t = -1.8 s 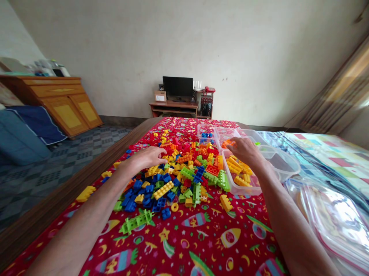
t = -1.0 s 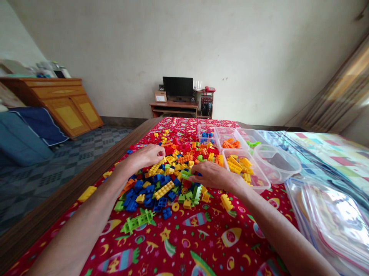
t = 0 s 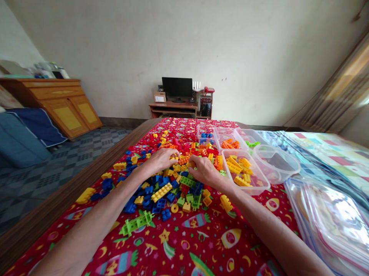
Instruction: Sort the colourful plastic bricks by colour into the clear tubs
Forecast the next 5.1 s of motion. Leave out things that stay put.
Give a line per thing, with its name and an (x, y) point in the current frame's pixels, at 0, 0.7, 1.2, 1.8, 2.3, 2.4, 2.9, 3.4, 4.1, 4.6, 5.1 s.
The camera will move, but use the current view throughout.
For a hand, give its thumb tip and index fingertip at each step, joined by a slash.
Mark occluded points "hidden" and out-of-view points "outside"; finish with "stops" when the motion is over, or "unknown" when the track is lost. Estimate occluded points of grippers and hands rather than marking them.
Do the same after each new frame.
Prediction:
handful of small yellow bricks: hidden (195, 160) (189, 162) (228, 149) hidden hidden hidden hidden hidden hidden hidden
handful of orange bricks: hidden hidden hidden hidden hidden hidden (187, 157) (189, 157) (195, 158) (219, 139) (228, 140)
left hand: (177, 160)/(179, 158) (194, 158)/(191, 153) (191, 152)/(189, 146) (182, 156)/(185, 155) (184, 164)/(188, 159) (184, 164)/(188, 158) (182, 159)/(187, 154) (187, 158)/(189, 153) (193, 159)/(194, 152) (189, 161)/(191, 158) (190, 167)/(194, 164)
right hand: (192, 168)/(189, 166) (185, 165)/(183, 160) (182, 169)/(181, 163) (228, 152)/(226, 151) (223, 152)/(222, 154) (216, 159)/(213, 162) (207, 172)/(210, 170) (210, 173)/(204, 170) (195, 164)/(191, 153) (220, 140)/(220, 133) (231, 130)/(229, 127)

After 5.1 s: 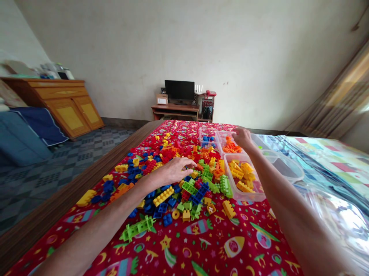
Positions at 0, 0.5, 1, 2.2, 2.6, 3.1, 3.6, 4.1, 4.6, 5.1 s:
long blue brick: (200, 193) (200, 193) (197, 187) (203, 157) (214, 149) (207, 154) (202, 160) (200, 156) (207, 140) hidden
left hand: (192, 171)/(197, 168) (188, 188)/(197, 179) (187, 179)/(193, 169) (185, 163)/(184, 162) (181, 161)/(183, 159) (174, 177)/(178, 171) (184, 175)/(189, 172) (193, 157)/(194, 157) (181, 159)/(184, 158) (181, 167)/(186, 165)
right hand: (234, 133)/(232, 131) (216, 148)/(209, 147) (204, 181)/(195, 172) (203, 162)/(207, 162) (212, 155)/(212, 156) (201, 159)/(207, 163) (200, 165)/(200, 163) (199, 160)/(199, 160) (210, 131)/(212, 125) (202, 180)/(200, 175)

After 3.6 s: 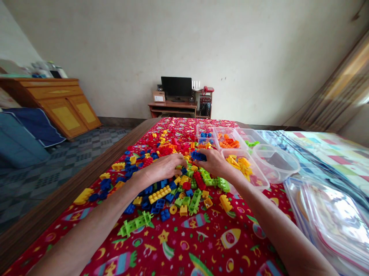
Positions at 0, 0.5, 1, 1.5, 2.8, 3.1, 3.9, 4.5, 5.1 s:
long blue brick: (199, 156) (196, 153) (204, 137) hidden hidden hidden hidden hidden hidden
handful of green bricks: hidden hidden hidden hidden (199, 155) (199, 155) (195, 159) (243, 126) (250, 144)
left hand: (181, 171)/(186, 169) (189, 154)/(190, 154) (178, 156)/(181, 155) (178, 164)/(183, 162) (169, 163)/(171, 164) (179, 166)/(182, 165) (194, 162)/(192, 151) (187, 156)/(189, 157) (186, 159)/(189, 160)
right hand: (197, 161)/(197, 160) (196, 157)/(195, 157) (207, 127)/(209, 121) (198, 176)/(197, 172) (199, 161)/(198, 155) (200, 161)/(198, 154) (188, 166)/(189, 164) (242, 133)/(242, 136) (236, 126)/(236, 126)

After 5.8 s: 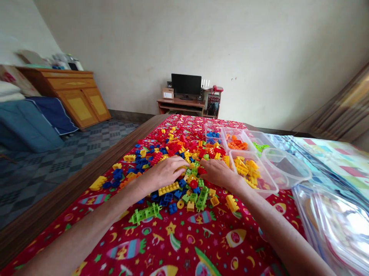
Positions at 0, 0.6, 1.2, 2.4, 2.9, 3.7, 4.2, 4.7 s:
long green wheel-base brick: (145, 213) (145, 213) (147, 206) (176, 191) stops
long yellow brick: (168, 188) (173, 180) (177, 172) (185, 158) hidden hidden hidden hidden
handful of small blue bricks: hidden hidden hidden hidden (195, 153) (203, 151) (202, 146) (216, 140)
left hand: (185, 170)/(189, 170) (182, 176)/(186, 170) (172, 150)/(175, 149) (180, 150)/(184, 147) (193, 156)/(200, 152) (200, 155)/(202, 148) (203, 151)/(202, 143) (209, 168)/(209, 162)
right hand: (202, 176)/(200, 166) (200, 167)/(194, 160) (164, 223)/(155, 221) unknown

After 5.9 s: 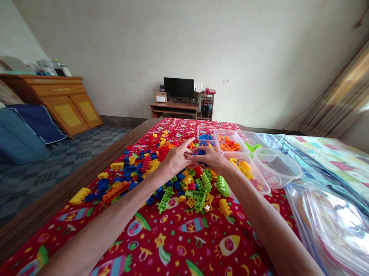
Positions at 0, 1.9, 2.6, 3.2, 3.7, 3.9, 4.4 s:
left hand: (198, 160)/(196, 139) (170, 157)/(174, 150) (180, 155)/(184, 145) (162, 169)/(168, 165) (169, 169)/(173, 164) (172, 162)/(175, 155) (181, 154)/(182, 146)
right hand: (189, 157)/(190, 154) (178, 159)/(179, 156) (181, 149)/(181, 151) (180, 177)/(180, 172) (183, 175)/(181, 174) (180, 166)/(181, 164) (191, 147)/(192, 152)

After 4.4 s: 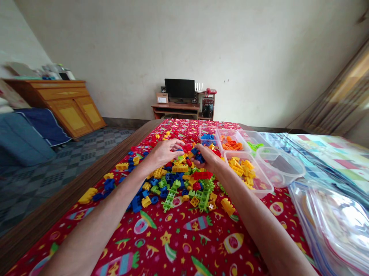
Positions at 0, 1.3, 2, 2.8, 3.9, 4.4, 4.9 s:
handful of blue bricks: (197, 154) (194, 154) (199, 149) (206, 137) hidden hidden hidden
long red brick: (202, 176) (202, 176) (202, 176) (202, 176) (206, 153) hidden hidden
left hand: (184, 154)/(185, 147) (193, 156)/(197, 148) (188, 149)/(194, 143) (184, 168)/(189, 164) (187, 161)/(186, 162) (186, 160)/(189, 161) (188, 163)/(190, 162)
right hand: (194, 147)/(195, 152) (195, 144)/(192, 148) (197, 140)/(200, 142) unknown

